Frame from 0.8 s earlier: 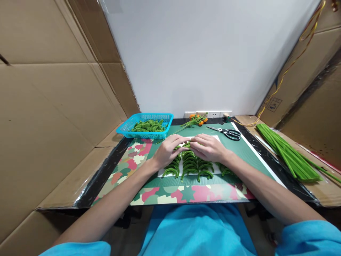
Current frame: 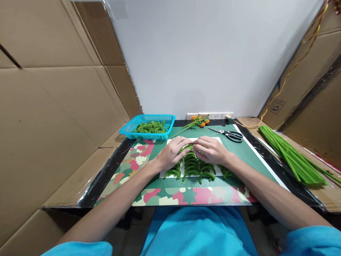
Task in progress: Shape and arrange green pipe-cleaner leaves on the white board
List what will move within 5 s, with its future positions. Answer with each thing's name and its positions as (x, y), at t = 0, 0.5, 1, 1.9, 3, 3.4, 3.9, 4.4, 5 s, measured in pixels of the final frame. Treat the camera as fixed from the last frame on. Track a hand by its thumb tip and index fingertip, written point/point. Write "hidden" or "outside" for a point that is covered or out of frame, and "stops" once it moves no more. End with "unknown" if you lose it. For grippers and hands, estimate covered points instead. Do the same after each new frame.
left hand: (189, 150)/(194, 143) (188, 148)/(191, 145) (188, 146)/(189, 146) (188, 146)/(187, 147) (188, 147)/(188, 149) stops

